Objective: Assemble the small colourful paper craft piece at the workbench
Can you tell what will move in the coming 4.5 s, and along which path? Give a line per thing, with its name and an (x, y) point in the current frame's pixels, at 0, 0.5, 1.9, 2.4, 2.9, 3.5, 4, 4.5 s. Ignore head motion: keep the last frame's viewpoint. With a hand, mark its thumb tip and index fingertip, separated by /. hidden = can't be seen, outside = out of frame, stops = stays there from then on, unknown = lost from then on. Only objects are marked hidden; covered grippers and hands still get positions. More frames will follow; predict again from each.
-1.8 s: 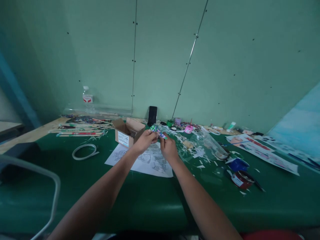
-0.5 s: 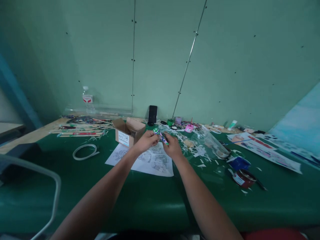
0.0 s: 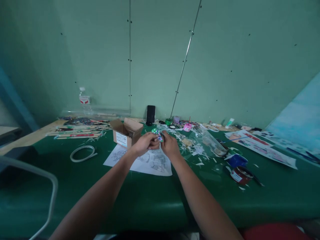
small green and purple paper craft piece: (158, 135) (162, 140) (164, 135) (159, 132) stops
thin dark green-handled craft tool: (162, 137) (167, 131) (175, 132) (169, 138) (169, 138) (168, 138) (176, 134) (168, 138)
left hand: (160, 137)/(150, 142) (164, 143)/(154, 145) (165, 138)/(162, 143) (159, 131)/(157, 137) stops
right hand: (160, 135)/(158, 136) (161, 132)/(163, 138) (170, 129)/(168, 135) (163, 136)/(165, 142) (163, 136)/(163, 140) (162, 136)/(164, 142) (170, 131)/(171, 138) (162, 136)/(164, 142)

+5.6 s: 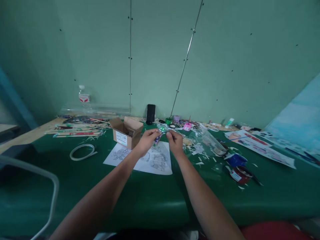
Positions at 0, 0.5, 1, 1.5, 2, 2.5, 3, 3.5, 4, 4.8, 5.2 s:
small green and purple paper craft piece: (159, 135) (159, 136) (160, 137) (163, 135) (156, 128) (153, 126) stops
thin dark green-handled craft tool: (171, 135) (171, 136) (181, 131) (177, 129) (169, 130) (169, 135) (168, 137) (167, 136) (168, 137) (168, 136) (170, 136)
right hand: (166, 133)/(168, 140) (166, 134)/(167, 140) (177, 127)/(176, 134) (170, 127)/(172, 133) (163, 131)/(164, 136) (163, 133)/(164, 140) (162, 135)/(163, 139) (162, 134)/(163, 138) (162, 136)/(162, 138) (162, 135)/(163, 137) (164, 135)/(165, 139)

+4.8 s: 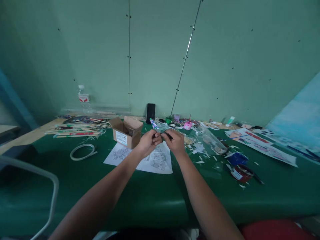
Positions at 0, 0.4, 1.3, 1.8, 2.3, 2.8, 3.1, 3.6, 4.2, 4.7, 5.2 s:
small green and purple paper craft piece: (154, 125) (154, 123) (153, 124) (152, 124) (153, 124) (154, 124) (157, 126) (160, 129) (168, 137) (167, 135) (165, 136)
thin dark green-handled craft tool: (167, 135) (170, 135) (162, 133) (162, 132) (162, 133) hidden hidden hidden (174, 126) (178, 125) (176, 127)
left hand: (157, 132)/(153, 137) (160, 130)/(155, 138) (158, 129)/(156, 137) (157, 129)/(155, 137) (158, 130)/(156, 137) (160, 130)/(156, 138) (161, 132)/(157, 139) (163, 134)/(159, 140) (170, 145)/(166, 152) (170, 141)/(165, 150) (159, 151)/(158, 149)
right hand: (162, 134)/(163, 136) (164, 134)/(165, 138) (161, 134)/(159, 135) (161, 134)/(159, 135) (161, 134)/(159, 135) (162, 134)/(159, 133) (162, 134)/(159, 133) (162, 134)/(161, 134) (169, 127)/(169, 132) (170, 126)/(170, 130) (168, 127)/(167, 131)

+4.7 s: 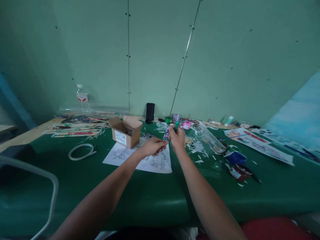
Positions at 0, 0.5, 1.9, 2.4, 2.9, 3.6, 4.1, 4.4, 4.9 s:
small green and purple paper craft piece: (166, 135) (164, 135) (158, 124) (155, 123) (158, 125) stops
thin dark green-handled craft tool: (177, 124) (175, 126) (167, 135) (172, 133) (168, 135) (173, 132) (169, 135) stops
left hand: (169, 141)/(164, 149) (158, 151)/(157, 149) (158, 128)/(156, 132) stops
right hand: (169, 126)/(169, 129) (167, 127)/(166, 131) (162, 134)/(161, 135) (167, 130)/(165, 134) (162, 134)/(161, 136) (168, 131)/(166, 132) (163, 134)/(162, 136) stops

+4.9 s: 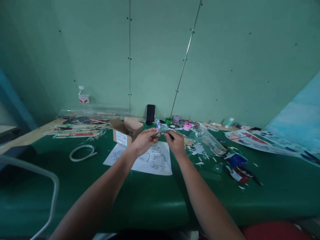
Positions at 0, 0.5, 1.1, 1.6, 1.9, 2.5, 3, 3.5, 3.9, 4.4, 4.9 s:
small green and purple paper craft piece: (158, 127) (160, 128) (160, 129) (163, 131) (165, 132) (165, 133) (161, 135) (159, 130) stops
thin dark green-handled craft tool: (170, 135) (170, 135) (171, 135) (172, 135) (182, 131) (173, 128) (168, 132) (168, 136) stops
left hand: (159, 130)/(157, 134) (160, 129)/(158, 135) (160, 130)/(158, 135) (164, 133)/(159, 138) (165, 134)/(161, 140) (162, 133)/(161, 134) (161, 132)/(160, 136) (158, 131)/(157, 135) stops
right hand: (164, 134)/(164, 137) (165, 134)/(164, 136) (166, 133)/(165, 135) (168, 132)/(167, 134) (177, 127)/(175, 132) (167, 128)/(170, 134) (165, 130)/(167, 138) (161, 135)/(160, 137) stops

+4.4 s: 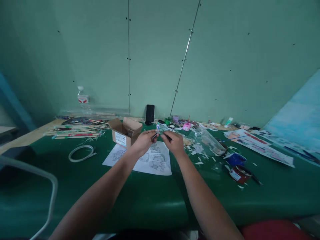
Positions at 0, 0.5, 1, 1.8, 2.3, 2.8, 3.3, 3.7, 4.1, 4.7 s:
small green and purple paper craft piece: (158, 131) (157, 131) (157, 131) (161, 134) (162, 134) (164, 127) (170, 125) (175, 126) (157, 149) (155, 153)
thin dark green-handled craft tool: (167, 137) (167, 137) (169, 135) (173, 130) (171, 128) (177, 131) (178, 130) (185, 129) (168, 144) (161, 148)
white printed instruction sheet: (142, 159) (142, 159) (142, 159) (142, 159) (142, 159) (142, 159) (137, 154) (137, 150) (133, 147) (134, 148)
left hand: (158, 130)/(157, 135) (158, 130)/(157, 135) (157, 130)/(157, 132) (162, 133)/(161, 137) (162, 137)/(160, 133) (162, 141)/(160, 134) (165, 166)/(171, 161) (149, 136)/(153, 133) (143, 130)/(146, 130) (146, 131)/(149, 131)
right hand: (162, 135)/(161, 136) (162, 136)/(161, 137) (163, 133)/(162, 134) (168, 128)/(166, 132) (167, 128)/(171, 135) (172, 127)/(175, 135) (173, 127)/(175, 134) (180, 127)/(179, 133) (163, 148)/(164, 151) (159, 153)/(162, 156)

